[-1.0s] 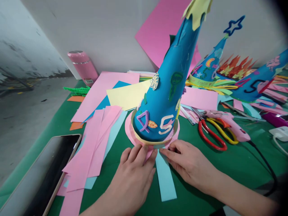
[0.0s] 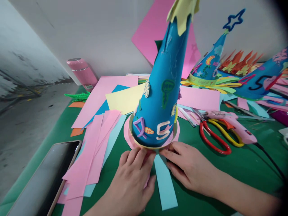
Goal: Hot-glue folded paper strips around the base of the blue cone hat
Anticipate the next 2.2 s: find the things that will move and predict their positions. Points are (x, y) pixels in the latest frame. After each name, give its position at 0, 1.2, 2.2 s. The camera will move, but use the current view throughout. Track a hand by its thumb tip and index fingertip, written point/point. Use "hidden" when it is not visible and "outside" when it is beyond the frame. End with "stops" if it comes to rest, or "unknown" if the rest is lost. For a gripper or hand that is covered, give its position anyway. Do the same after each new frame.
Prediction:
blue cone hat with yellow star: (161, 98) (159, 98) (154, 102)
left hand: (152, 173)/(159, 153) (152, 173)/(159, 154) (165, 169)/(160, 154)
right hand: (169, 164)/(161, 157) (171, 164)/(164, 158) (190, 133)/(187, 113)

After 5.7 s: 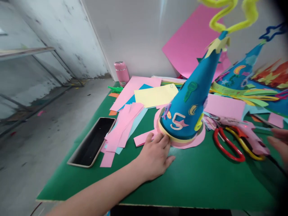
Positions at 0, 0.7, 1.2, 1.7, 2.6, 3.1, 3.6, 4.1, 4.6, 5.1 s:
pink paper strip: (118, 127) (122, 121) (120, 123) (121, 121) (149, 152) (164, 151) (162, 152) (162, 152) (191, 142) (202, 140)
left hand: (175, 158)/(172, 141) (123, 131)/(117, 130) (120, 130)/(115, 134) (121, 127)/(118, 125) (149, 152)/(139, 168) (99, 156)/(98, 145) (107, 133)/(95, 121) (106, 132)/(94, 117) (168, 175)/(176, 158) (193, 153)/(187, 168)

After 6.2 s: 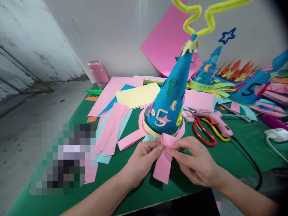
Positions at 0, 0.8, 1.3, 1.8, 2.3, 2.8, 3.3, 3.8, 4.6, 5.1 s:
pink paper strip: (164, 157) (173, 146) (171, 162) (168, 157) (167, 160) (161, 155) (157, 154) (154, 149) (152, 148) (141, 146)
left hand: (167, 146)/(172, 152) (167, 145)/(162, 151) (168, 145)/(157, 154) (164, 141)/(157, 151) (164, 143)/(156, 151) (158, 139)/(157, 148) (153, 136)/(152, 143) (149, 131)/(146, 138) (148, 130)/(148, 135) (139, 127)/(140, 134)
right hand: (179, 158)/(166, 151) (186, 140)/(187, 126) (167, 148)/(172, 158) (165, 143)/(169, 154) (163, 146)/(169, 155) (161, 141)/(166, 151) (153, 148)/(158, 157) (157, 148)/(162, 163) (153, 150)/(158, 160) (143, 157)/(148, 167)

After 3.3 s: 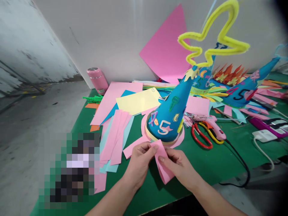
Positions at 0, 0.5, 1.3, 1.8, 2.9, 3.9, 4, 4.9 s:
pink paper strip: (163, 162) (161, 158) (159, 157) (148, 155) (150, 149) (166, 171) stops
left hand: (159, 146)/(158, 152) (155, 142)/(152, 148) (154, 141)/(154, 145) (145, 138)/(146, 143) (141, 136)/(142, 141) (170, 158)/(169, 166) (170, 157)/(166, 165) (169, 155)/(164, 164)
right hand: (159, 157)/(164, 165) (163, 157)/(168, 170) (159, 158)/(164, 168) (151, 165)/(156, 174) (159, 158)/(161, 165) (170, 154)/(169, 157) (170, 150)/(172, 156) (167, 148)/(172, 155)

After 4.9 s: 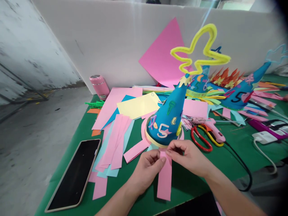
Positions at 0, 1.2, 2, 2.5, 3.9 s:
pink paper strip: (165, 175) (163, 154) (185, 181) (186, 178) (164, 169)
left hand: (168, 158)/(164, 167) (156, 147)/(155, 150) (192, 175)/(190, 186) (187, 174)/(183, 189) (162, 168)/(165, 169)
right hand: (167, 151)/(172, 158) (167, 158)/(166, 163) (192, 166)/(183, 145) (208, 140)/(204, 131) unknown

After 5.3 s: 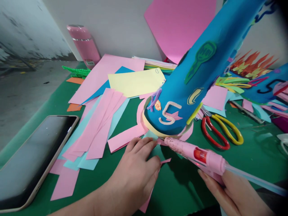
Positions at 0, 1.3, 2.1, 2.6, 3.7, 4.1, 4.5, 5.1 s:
pink paper strip: (158, 171) (159, 169) (156, 178) (156, 177) (163, 172) (163, 169) (186, 128) (190, 173)
pink hot glue gun: (202, 158) (213, 160) (247, 142) (241, 122) (248, 123) stops
left hand: (159, 163)/(160, 165) (159, 162)/(160, 167) (158, 162)/(162, 166) (157, 161)/(161, 167) (162, 165)/(165, 172) (162, 161)/(162, 173) (148, 146)/(155, 142) (154, 145)/(159, 140)
right hand: (203, 176)/(198, 171) (210, 177)/(208, 169) (240, 160)/(239, 152) (239, 127)/(236, 123) unknown

